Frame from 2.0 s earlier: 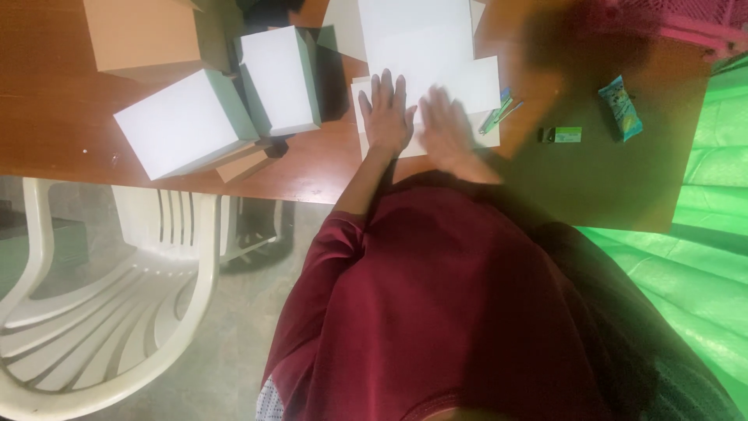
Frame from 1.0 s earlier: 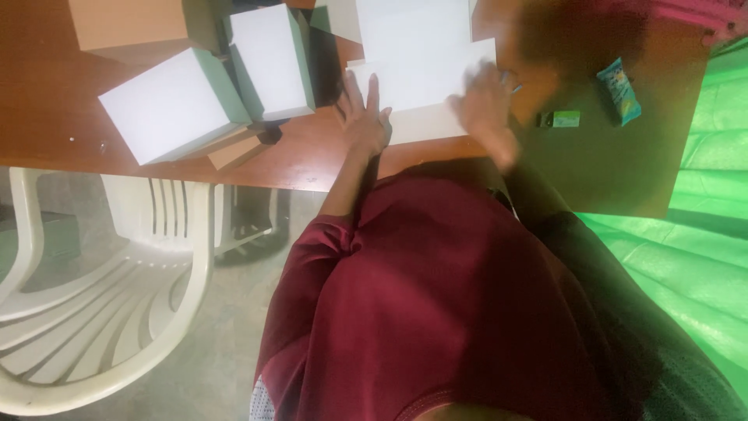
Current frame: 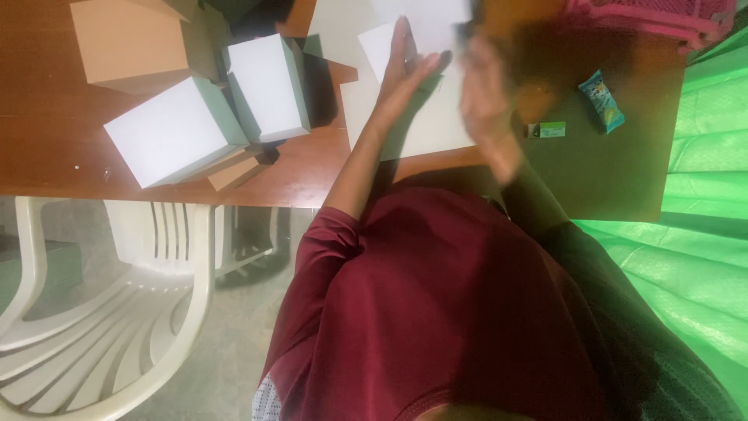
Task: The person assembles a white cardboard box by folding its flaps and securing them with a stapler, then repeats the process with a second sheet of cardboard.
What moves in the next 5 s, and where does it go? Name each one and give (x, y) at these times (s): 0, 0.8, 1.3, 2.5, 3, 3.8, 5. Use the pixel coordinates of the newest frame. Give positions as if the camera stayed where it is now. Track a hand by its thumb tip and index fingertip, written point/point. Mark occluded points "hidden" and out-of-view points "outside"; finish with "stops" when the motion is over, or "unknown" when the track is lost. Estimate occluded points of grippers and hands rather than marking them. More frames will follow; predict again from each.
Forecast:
white cardboard box blank with flaps: (418, 30) (402, 63) (394, 66) (402, 54) (406, 56) (394, 51) (392, 55)
left hand: (436, 57)/(396, 17) (389, 76)/(388, 73) (377, 77)/(379, 73) (406, 93)/(382, 69) (401, 103)/(391, 110) (416, 83)/(408, 78) (417, 79)/(412, 72)
right hand: (465, 64)/(462, 54) (443, 116)/(425, 83) (434, 128)/(446, 115) (451, 90)/(454, 92) (468, 76)/(468, 82) (463, 80)/(445, 74) (465, 82)/(467, 56)

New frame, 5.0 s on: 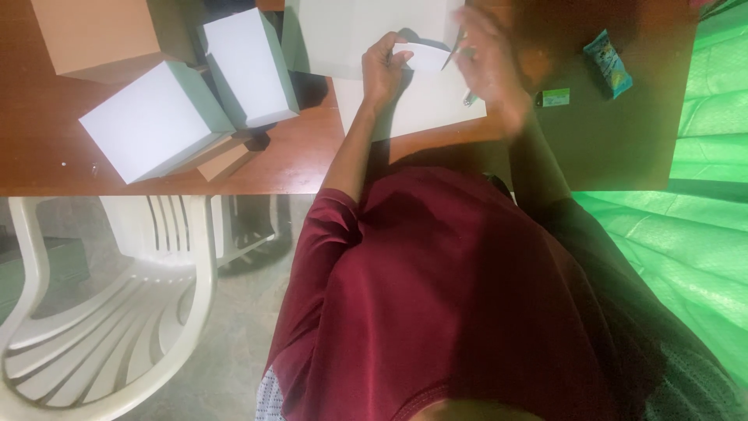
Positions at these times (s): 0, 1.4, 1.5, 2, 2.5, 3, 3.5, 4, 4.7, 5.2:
white cardboard box blank with flaps: (380, 28) (379, 29) (378, 28) (381, 29) (381, 28) (383, 32) (389, 27) (392, 24) (403, 21) (402, 26)
small blue stapler: (471, 97) (449, 80) (444, 81) (427, 74) (423, 75) (423, 81) (427, 86) (441, 69) (478, 27) (481, 45)
left hand: (408, 53)/(403, 46) (410, 56)/(407, 51) (410, 56)/(406, 53) (412, 58)/(413, 53) (414, 60)/(416, 55) (414, 62)/(416, 56) (434, 94)/(439, 42) (451, 80)/(452, 37) (419, 79)/(426, 77) (466, 94)/(456, 67)
right hand: (458, 53)/(460, 24) (461, 87)/(467, 61) (439, 88)/(465, 57) (434, 80)/(459, 53) (434, 80)/(452, 57) (440, 80)/(452, 65) (448, 79)/(460, 68) (444, 78)/(446, 70) (467, 37)/(474, 36) (467, 47)/(473, 46)

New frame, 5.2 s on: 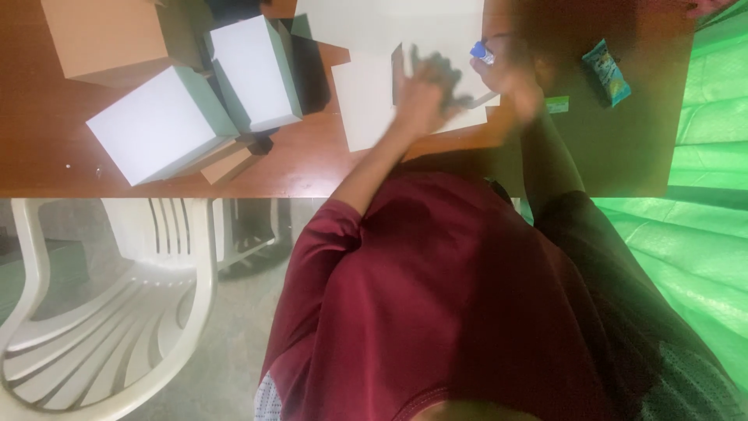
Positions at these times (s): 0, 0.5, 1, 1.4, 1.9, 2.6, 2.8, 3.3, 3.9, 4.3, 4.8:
white cardboard box blank with flaps: (403, 35) (401, 41) (402, 45) (402, 39) (417, 28) (417, 27) (418, 27) (417, 27) (412, 25) (413, 26) (418, 26)
small blue stapler: (482, 51) (488, 55) (476, 64) (454, 50) (438, 55) (443, 45) (441, 45) (430, 53) (418, 72) (412, 81) (411, 82)
left hand: (466, 101)/(455, 75) (450, 106)/(446, 95) (439, 95)/(433, 98) (437, 106)/(434, 90) (424, 74)/(409, 38) (420, 78)/(391, 32) (414, 75)/(387, 31) (417, 77)/(388, 33) (410, 74)/(388, 33) (405, 75)/(392, 36) (406, 78)/(396, 37)
right hand: (467, 56)/(472, 55) (473, 66)/(476, 65) (466, 76)/(467, 73) (442, 61)/(445, 58) (430, 67)/(435, 60) (432, 60)/(434, 58) (429, 60)/(432, 58) (423, 66)/(426, 56) (408, 84)/(420, 57) (410, 89)/(419, 70) (411, 90)/(416, 74)

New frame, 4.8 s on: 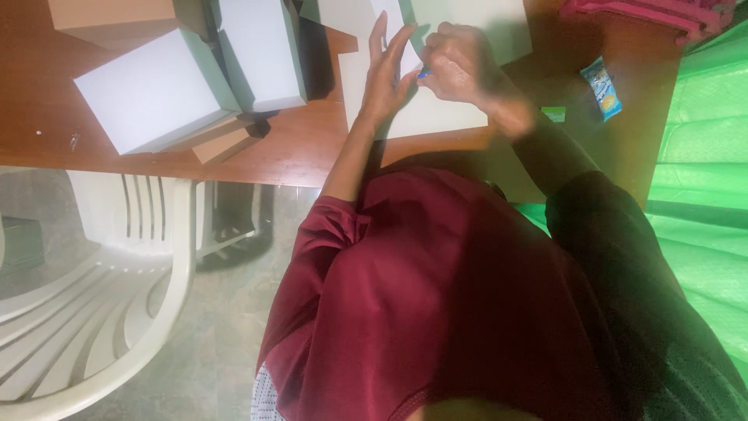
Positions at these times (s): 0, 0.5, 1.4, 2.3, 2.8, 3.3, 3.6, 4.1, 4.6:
white cardboard box blank with flaps: (435, 16) (436, 19) (442, 35) (425, 25) (430, 27) stops
small blue stapler: (424, 72) (418, 77) (467, 75) (439, 52) (485, 33) (520, 41) (528, 31) (529, 32) (535, 29)
left hand: (415, 70)/(411, 26) (413, 81)/(411, 32) (404, 70)/(414, 55) (407, 73)/(419, 58) (406, 73)/(417, 56) (399, 68)/(401, 71) (406, 80)/(414, 74) (413, 91)/(421, 81) (412, 85)/(418, 72)
right hand: (423, 80)/(431, 65) (413, 76)/(426, 68) (465, 95)/(469, 68) (455, 41)/(454, 46) (481, 36)/(478, 38) (499, 32)/(497, 40) (502, 15)/(514, 32) (502, 16)/(495, 29) (506, 15)/(500, 24)

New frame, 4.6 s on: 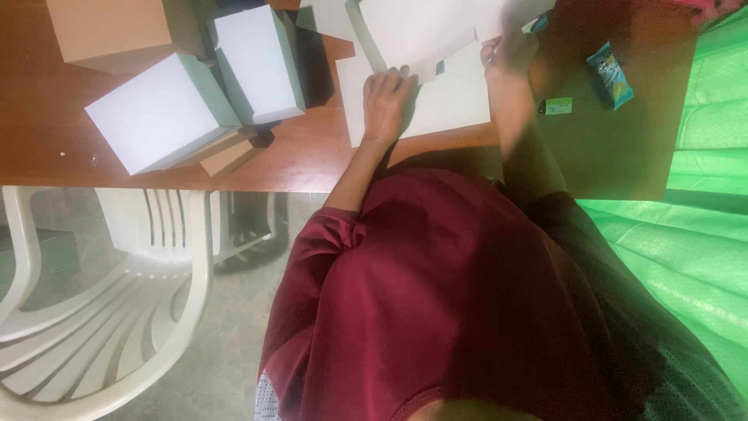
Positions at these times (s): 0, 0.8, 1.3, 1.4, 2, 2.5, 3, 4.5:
white cardboard box blank with flaps: (428, 26) (423, 26) (423, 27) (422, 29) (420, 31) (420, 34) (422, 30) (424, 50)
small blue stapler: (535, 25) (530, 33) (492, 52) (490, 52) (491, 53) (487, 58) (520, 14) hidden
left hand: (410, 90)/(415, 76) (406, 69)/(421, 56) (413, 65)/(427, 52) (414, 65)/(429, 52) (421, 70)/(428, 57) (422, 70)/(429, 58) (422, 74)/(434, 65) (423, 111)/(436, 103)
right hand: (504, 12)/(499, 22) (495, 20)/(501, 24) (466, 45)/(472, 32) (464, 44)/(471, 34) (460, 51)/(471, 42) (458, 52)/(462, 46) (509, 34)/(504, 28) (460, 37)/(474, 20)

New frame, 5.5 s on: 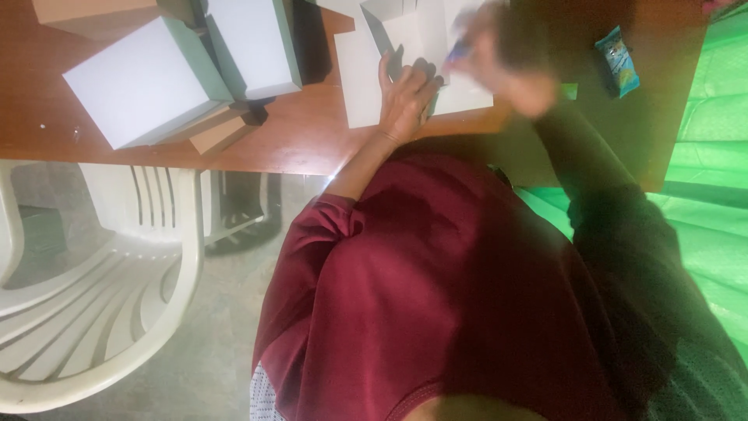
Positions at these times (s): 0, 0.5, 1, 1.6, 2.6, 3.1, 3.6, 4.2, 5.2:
white cardboard box blank with flaps: (430, 35) (439, 39) (440, 36) (443, 36) (432, 33) (434, 40) (457, 29) (465, 41) (462, 40)
small blue stapler: (457, 53) (449, 99) (442, 98) (440, 95) (455, 14) (441, 29) (420, 8) (436, 3) (435, 17)
left hand: (433, 90)/(442, 81) (431, 92)/(440, 79) (435, 93)/(437, 88) (435, 88)/(437, 77) (452, 82)/(457, 62) (419, 34)/(393, 17) (413, 62)/(399, 25) (418, 83)/(425, 38) (443, 80)/(418, 34)
right hand: (453, 75)/(466, 45) (450, 105)/(459, 83) (442, 102)/(457, 88) (447, 101)/(451, 97) (470, 24)/(467, 17) (448, 38)/(450, 25) (411, 17)/(424, 16) (428, 15)/(437, 18) (429, 34)/(428, 31)

